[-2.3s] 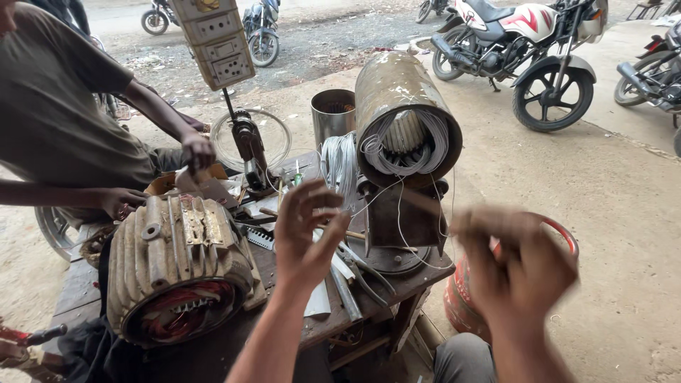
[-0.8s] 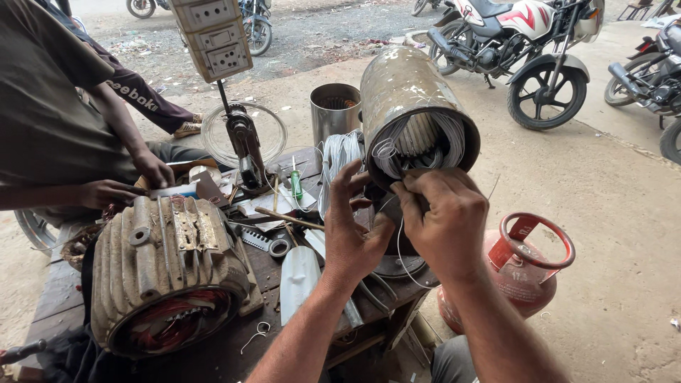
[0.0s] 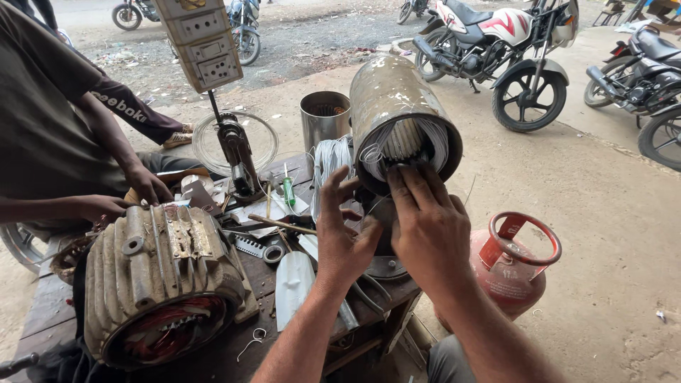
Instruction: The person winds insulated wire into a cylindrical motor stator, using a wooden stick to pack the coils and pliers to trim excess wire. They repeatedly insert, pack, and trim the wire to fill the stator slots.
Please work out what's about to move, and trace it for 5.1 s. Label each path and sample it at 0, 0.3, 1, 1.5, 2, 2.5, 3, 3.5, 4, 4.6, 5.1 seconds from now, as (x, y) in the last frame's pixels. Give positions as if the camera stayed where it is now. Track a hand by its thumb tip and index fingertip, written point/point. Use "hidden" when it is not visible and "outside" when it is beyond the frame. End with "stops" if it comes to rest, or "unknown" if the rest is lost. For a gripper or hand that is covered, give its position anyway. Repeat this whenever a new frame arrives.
white insulated wire strand: (375, 205) (372, 205) (370, 207) (373, 206) (374, 206) (376, 204) (374, 211) (401, 182) (404, 187) (372, 208) (379, 211)
left hand: (372, 221)/(344, 167) (369, 223)/(341, 169) (364, 223)/(337, 167) (370, 220)/(337, 162) (365, 222)/(331, 167) (370, 219)/(351, 181) (370, 231)/(368, 190) (391, 207)/(389, 177) (398, 192)/(397, 167) (291, 262)/(274, 248) (373, 218)/(376, 183)
right hand: (399, 206)/(396, 171) (393, 210)/(392, 177) (391, 210)/(386, 174) (392, 186)/(386, 176) (397, 187)/(391, 165) (400, 216)/(407, 198) (402, 186)/(405, 171) (422, 188)/(406, 168) (415, 198)/(404, 165) (396, 243)/(419, 217) (373, 240)/(381, 226)

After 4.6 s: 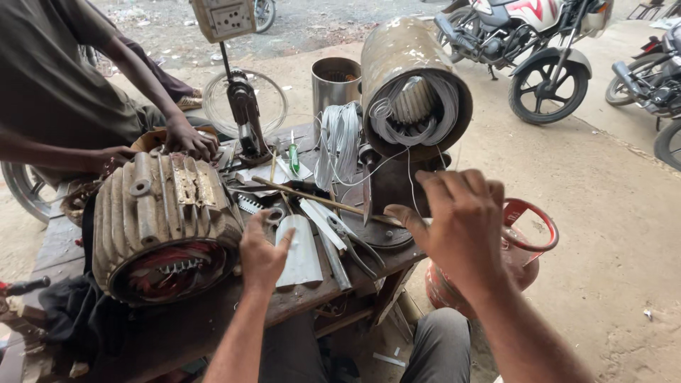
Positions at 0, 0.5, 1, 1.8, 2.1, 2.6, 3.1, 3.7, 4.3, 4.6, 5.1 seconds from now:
white insulated wire strand: (375, 170) (381, 173) (400, 150) (396, 151) (395, 150) (399, 155) (388, 155) (383, 158) (396, 148) (394, 147) (399, 155)
left hand: (291, 222)/(276, 207) (375, 179)/(381, 143) (367, 144)/(362, 114) (361, 150)/(364, 118) (348, 145)/(360, 117) (372, 158)/(359, 111) (360, 157)/(352, 112) (368, 155)/(357, 115) (389, 160)/(378, 129) (385, 146)/(379, 121) (393, 163)/(386, 136)
right hand: (395, 206)/(421, 182) (373, 199)/(382, 187) (407, 160)/(409, 155) (413, 145)/(421, 144) (412, 148)/(412, 140) (418, 152)/(423, 143) (395, 151)/(402, 138) (392, 166)/(406, 150) (405, 149)/(400, 139) (411, 165)/(419, 149) (401, 173)/(409, 170)

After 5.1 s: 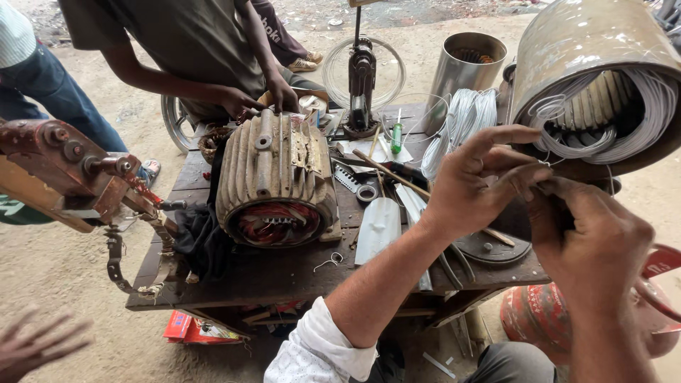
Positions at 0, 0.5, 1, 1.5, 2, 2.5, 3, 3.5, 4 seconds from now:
white insulated wire strand: (543, 166) (525, 156) (524, 156) (555, 122) (512, 151) (549, 138) stops
left hand: (530, 173)/(529, 140) (532, 182)/(512, 139) (521, 181)/(499, 136) (521, 140)/(525, 106) (488, 154)/(491, 139) (558, 154)/(503, 62) (562, 152)/(506, 74) (564, 155)/(516, 75) (547, 167)/(515, 84)
right hand: (537, 187)/(549, 186) (551, 198)/(560, 190) (549, 205)/(572, 191) (537, 196)/(558, 185) (556, 195)/(582, 187) (590, 179)/(612, 151) (600, 176)/(595, 162) (598, 201)/(599, 186) (599, 215)/(598, 200)

